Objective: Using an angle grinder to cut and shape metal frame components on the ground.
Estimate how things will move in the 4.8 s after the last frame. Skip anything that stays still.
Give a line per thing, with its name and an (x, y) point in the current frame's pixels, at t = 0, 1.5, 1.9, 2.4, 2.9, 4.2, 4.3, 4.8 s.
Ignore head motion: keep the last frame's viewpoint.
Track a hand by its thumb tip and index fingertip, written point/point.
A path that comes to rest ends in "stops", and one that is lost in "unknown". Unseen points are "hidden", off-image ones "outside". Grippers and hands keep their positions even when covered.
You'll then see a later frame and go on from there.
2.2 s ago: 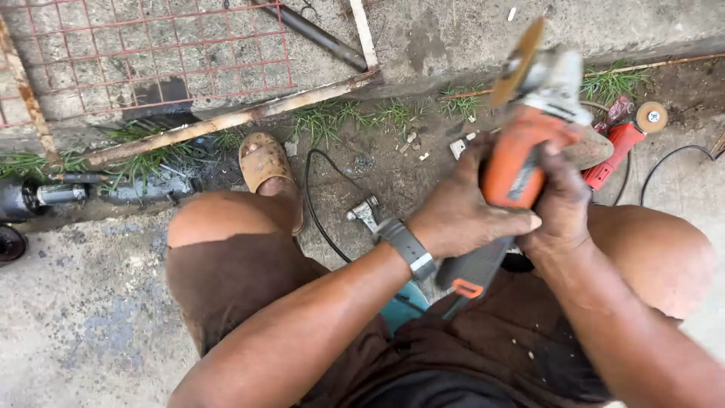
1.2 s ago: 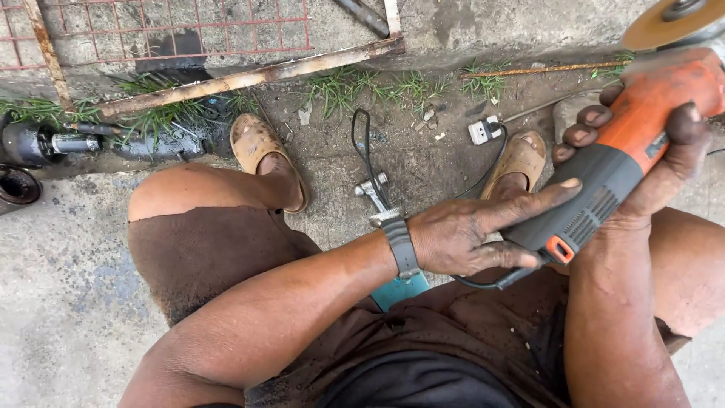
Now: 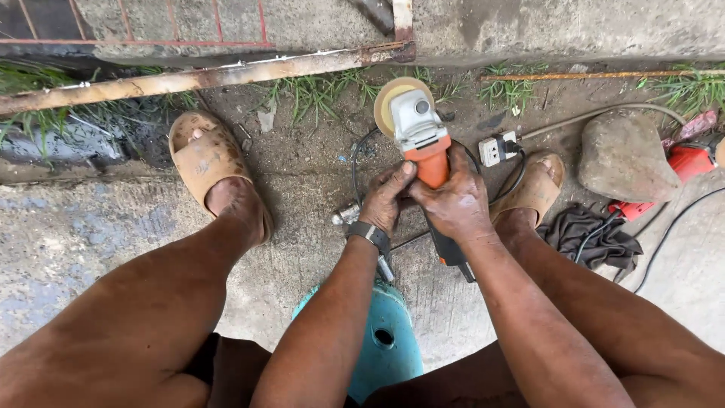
orange and black angle grinder: (432, 165) (425, 161) (427, 161) (433, 161) (434, 161) (658, 193) outside outside
rusty metal frame with wire mesh: (198, 79) (198, 79) (198, 79) (198, 79) (198, 79) outside outside outside
left hand: (411, 162)/(420, 167) (409, 161)/(411, 161) (408, 165)/(409, 164) (416, 161)/(417, 160) (418, 161)/(418, 164) outside (407, 1)/outside (551, 5)/outside
right hand: (407, 175)/(436, 156) (398, 170)/(433, 146) (400, 170)/(434, 145) (407, 165)/(441, 143) (408, 169)/(441, 147) (638, 201)/(685, 157) (722, 234)/outside (719, 328)/outside

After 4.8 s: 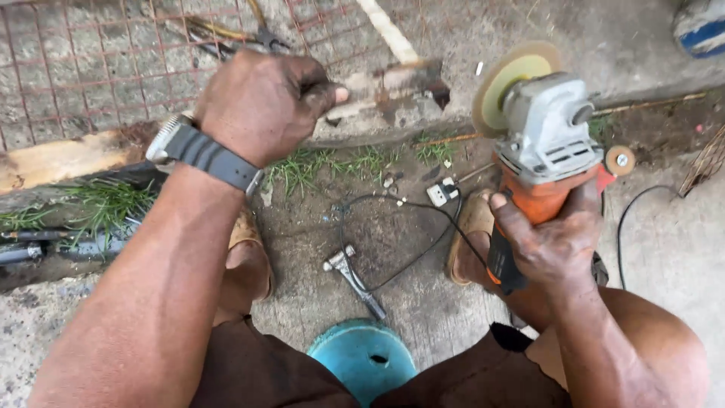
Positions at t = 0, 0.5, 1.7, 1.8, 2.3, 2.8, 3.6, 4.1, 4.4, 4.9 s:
orange and black angle grinder: (538, 190) (506, 190) (505, 196) (502, 197) (493, 202) (521, 197) (459, 208) (423, 208) (412, 205) (408, 204)
rusty metal frame with wire mesh: (119, 147) (138, 143) (137, 154) (139, 153) (141, 155) (189, 196) (223, 199) stops
left hand: (331, 83)/(317, 86) (336, 91)/(321, 92) (338, 99)/(318, 102) (337, 93)/(319, 96) (338, 99)/(317, 104) (344, 135)/(332, 139) (331, 166)/(308, 169) (328, 170)/(303, 134) (321, 170)/(297, 130) (323, 173)/(299, 132)
right hand: (500, 204)/(548, 157) (474, 210)/(516, 168) (474, 216)/(507, 175) (472, 215)/(506, 183) (465, 219)/(496, 180) (516, 205)/(523, 175) (438, 222)/(464, 204) (413, 222)/(436, 197) (405, 219)/(424, 196) (401, 220)/(418, 190)

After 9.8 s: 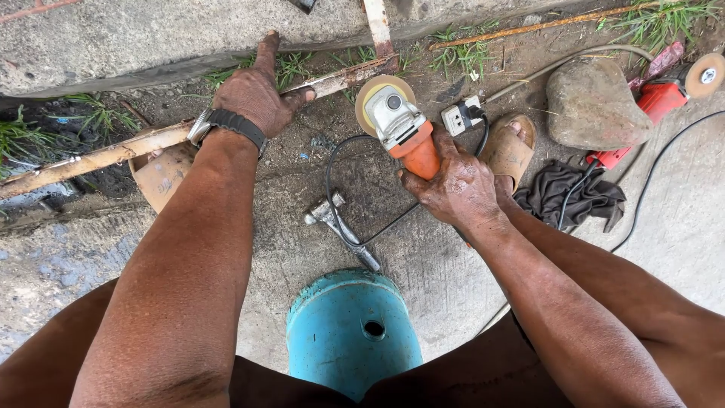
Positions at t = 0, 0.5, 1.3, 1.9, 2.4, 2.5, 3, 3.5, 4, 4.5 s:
orange and black angle grinder: (418, 154) (421, 154) (438, 153) (447, 146) (442, 147) (440, 147) (437, 147) (446, 143) (465, 145) (476, 147)
rusty metal frame with wire mesh: (162, 137) (163, 137) (159, 138) (157, 136) (157, 137) (157, 137) (156, 138) (156, 137) (156, 131) (174, 110)
left hand: (310, 93)/(268, 28) (308, 93)/(268, 30) (308, 94)/(267, 30) (303, 94)/(265, 29) (304, 92)/(264, 27) (304, 93)/(264, 29) (304, 93)/(264, 30) (304, 94)/(265, 30) (299, 91)/(260, 53) (330, 94)/(317, 90)
right hand: (410, 176)/(435, 128) (414, 176)/(438, 131) (422, 175)/(452, 142) (430, 167)/(453, 137) (426, 170)/(449, 139) (425, 171)/(448, 138) (423, 171)/(448, 137) (431, 164)/(455, 129) (459, 141)/(467, 126) (500, 139)/(489, 113)

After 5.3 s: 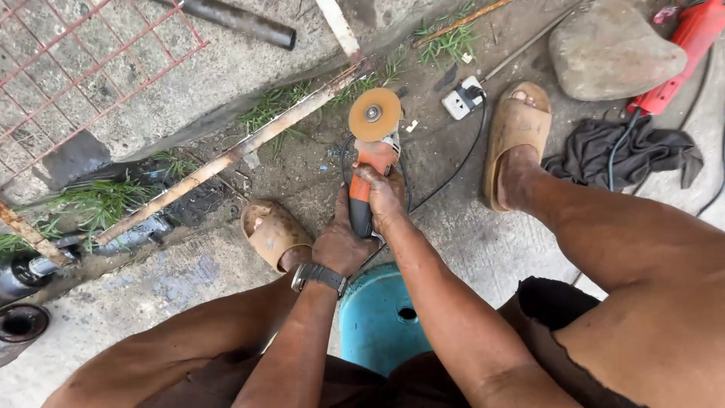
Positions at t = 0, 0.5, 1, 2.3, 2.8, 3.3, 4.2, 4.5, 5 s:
left hand: (374, 240)/(340, 187) (372, 234)/(341, 184) stops

